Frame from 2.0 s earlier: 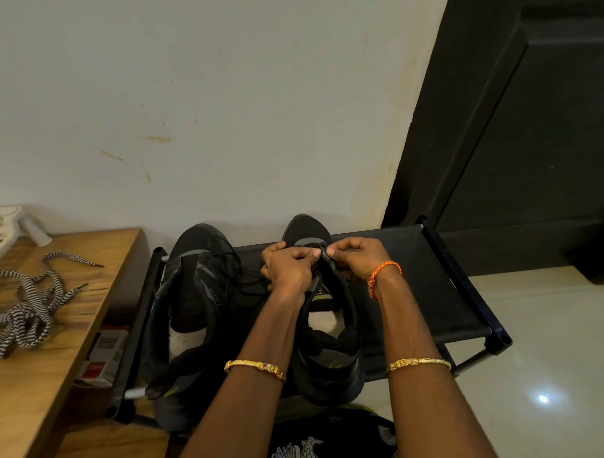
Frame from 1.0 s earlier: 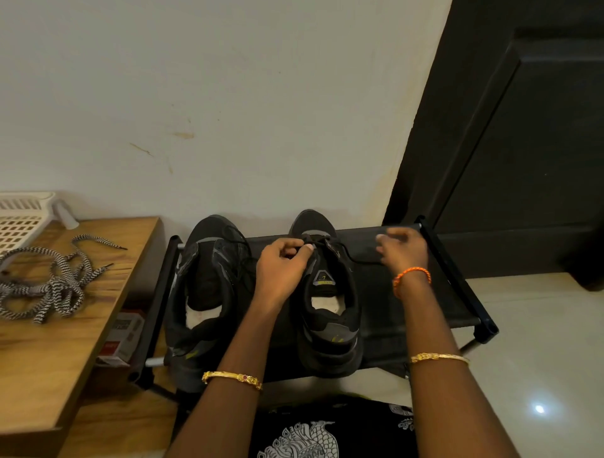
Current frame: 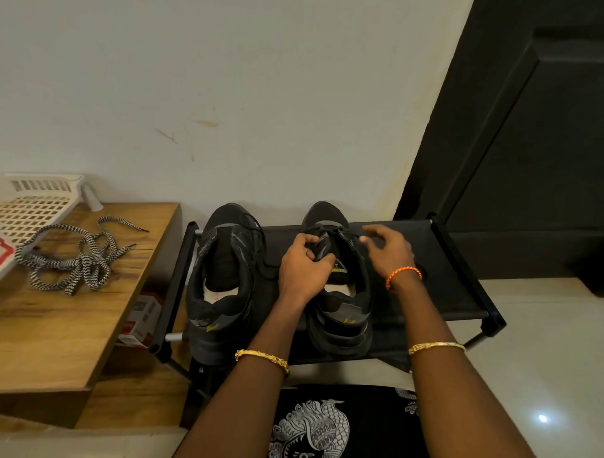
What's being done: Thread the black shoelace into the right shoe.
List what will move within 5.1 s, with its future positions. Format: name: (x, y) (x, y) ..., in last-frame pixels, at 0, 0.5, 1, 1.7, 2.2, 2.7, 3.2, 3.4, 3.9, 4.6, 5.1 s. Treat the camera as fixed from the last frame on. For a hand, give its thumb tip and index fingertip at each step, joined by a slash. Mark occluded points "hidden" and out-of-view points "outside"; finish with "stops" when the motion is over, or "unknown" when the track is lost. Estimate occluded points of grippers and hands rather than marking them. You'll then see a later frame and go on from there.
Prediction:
black shoelace: (355, 236) (384, 242) (350, 238) (355, 238) (351, 240) (372, 225) (354, 217) (354, 225) (333, 224) (335, 219) (351, 240)
left hand: (329, 255)/(319, 240) (328, 254)/(319, 240) (329, 254)/(319, 241) (321, 230)/(313, 235) (304, 231)/(306, 239) (362, 209)/(361, 211) (300, 219)/(307, 228) (273, 215)/(278, 224) (227, 204)/(231, 199) (332, 215)/(331, 209) (309, 234)/(314, 232)
right hand: (363, 238)/(362, 230) (420, 251)/(416, 250) (351, 239)/(347, 237) (358, 240)/(359, 234) (356, 238)/(353, 240) (375, 205)/(365, 186) (401, 216)/(402, 205) (423, 223)/(427, 214) (422, 235)/(429, 228) (335, 218)/(331, 206) (375, 220)/(372, 222)

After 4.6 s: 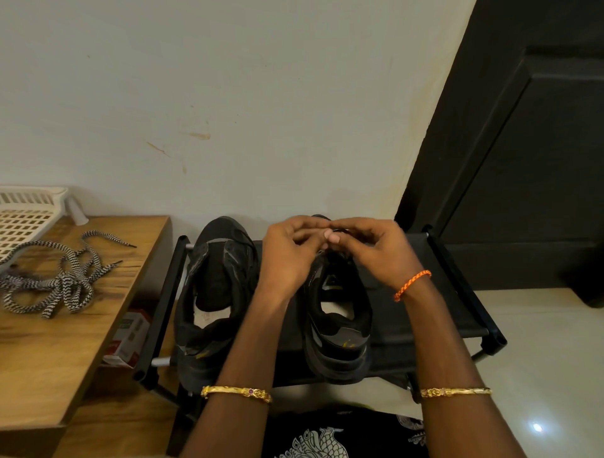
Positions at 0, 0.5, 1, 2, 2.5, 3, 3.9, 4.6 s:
black shoelace: (332, 236) (349, 256) (327, 250) (320, 248) (268, 238) (322, 249) (322, 247) (311, 242)
left hand: (329, 231)/(329, 225) (305, 250)/(310, 247) (315, 252)/(315, 250) (299, 243)/(303, 245) (200, 222)/(194, 217) (307, 249)/(313, 247) (320, 251)/(320, 253) (295, 236)/(299, 236)
right hand: (333, 235)/(328, 222) (373, 235)/(370, 237) (339, 245)/(337, 248) (333, 254)/(332, 246) (342, 279)/(347, 260) (343, 277)/(345, 262) stops

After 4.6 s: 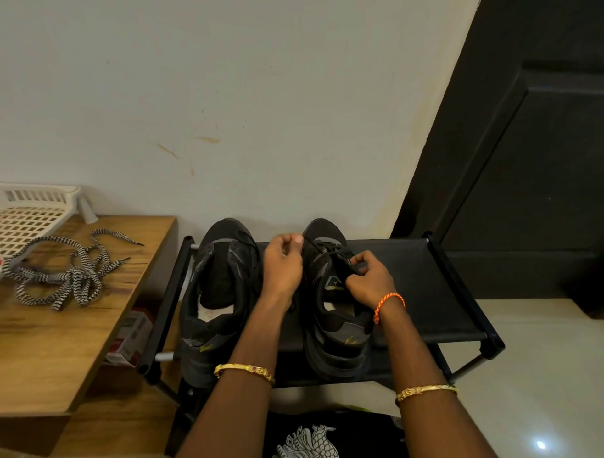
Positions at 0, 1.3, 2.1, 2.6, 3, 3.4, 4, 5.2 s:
black shoelace: (313, 244) (321, 251) (312, 227) (312, 225) (325, 249) (352, 242) (249, 200) (341, 253)
left hand: (298, 237)/(302, 237) (314, 252)/(315, 276) (305, 200)/(326, 187) (228, 226)/(233, 223) (212, 244)/(217, 235) (288, 210)/(286, 192) (255, 177)/(258, 175) (338, 251)/(342, 260)
right hand: (348, 279)/(347, 265) (344, 279)/(345, 263) (306, 232)/(301, 223) (409, 227)/(407, 222) (427, 257)/(424, 251) (366, 231)/(371, 236) (371, 241)/(370, 234) (344, 256)/(339, 254)

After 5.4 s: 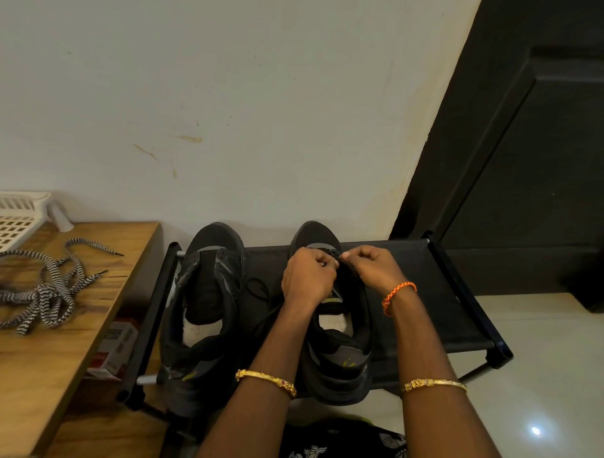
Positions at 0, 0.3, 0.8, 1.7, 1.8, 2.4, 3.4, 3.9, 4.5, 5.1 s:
black shoelace: (338, 258) (339, 258) (377, 263) (349, 260) (371, 259) (335, 259) (341, 262) (374, 275) (339, 262) (364, 253)
left hand: (334, 258)/(339, 267) (332, 258)/(336, 265) (309, 256)/(316, 258) (295, 285)/(291, 263) (296, 285)/(292, 265) (298, 278)/(294, 266) (302, 268)/(304, 269) (299, 267)/(303, 269) (303, 254)/(305, 265) (336, 235)/(342, 239)
right hand: (342, 254)/(340, 260) (348, 254)/(346, 259) (448, 270)/(444, 268) (365, 261)/(360, 261) (389, 261)/(385, 258) (341, 263)/(335, 262) (347, 264)/(343, 265) (401, 285)/(398, 287) (348, 263)/(344, 264) (367, 238)/(356, 222)

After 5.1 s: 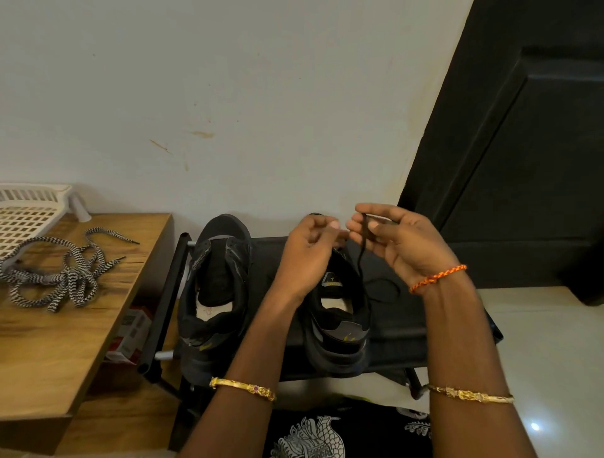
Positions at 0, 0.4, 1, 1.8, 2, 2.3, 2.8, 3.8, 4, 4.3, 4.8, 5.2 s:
black shoelace: (363, 238) (352, 230) (329, 236) (344, 232) (349, 233) (345, 231) (352, 229) (330, 246) (325, 249) (322, 250) (319, 250) (312, 248)
left hand: (337, 222)/(343, 226) (323, 232)/(335, 241) (255, 211)/(261, 224) (309, 236)/(318, 245) (298, 239)/(307, 241) (317, 238)/(313, 220) (312, 238)/(320, 236) (322, 266)/(320, 247) (314, 265)/(318, 248) (318, 262)/(319, 248) (312, 251)/(314, 251) (289, 236)/(293, 240)
right hand: (366, 225)/(356, 210) (373, 227)/(375, 218) (402, 250)/(406, 244) (368, 230)/(362, 227) (390, 229)/(387, 225) (367, 226)/(360, 223) (386, 223)/(381, 218) (338, 244)/(335, 246) (329, 248)/(329, 253) (325, 253)/(325, 255) (320, 255)/(318, 253) (339, 268)/(343, 247)

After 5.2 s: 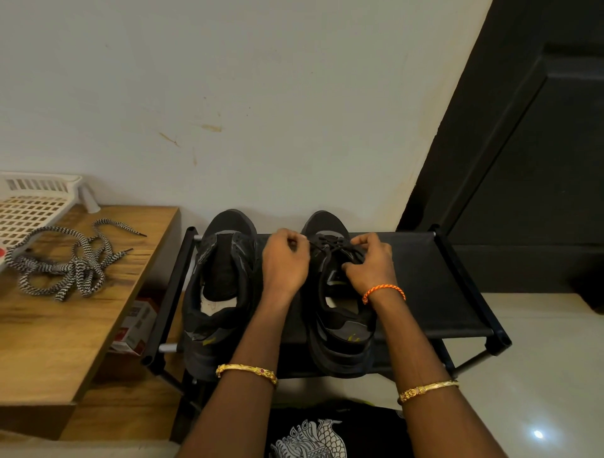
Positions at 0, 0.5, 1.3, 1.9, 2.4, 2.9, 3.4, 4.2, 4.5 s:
black shoelace: (319, 246) (318, 243) (313, 240) (329, 236) (328, 246) (323, 231) (327, 246) stops
left hand: (296, 233)/(299, 237) (298, 238)/(301, 236) (293, 203)/(299, 202) (329, 223)/(330, 226) (321, 245)/(319, 249) (316, 208)/(323, 210) (321, 246)/(321, 254) (313, 231)/(320, 258) (315, 230)/(308, 269)
right hand: (345, 267)/(350, 245) (350, 271)/(352, 258) stops

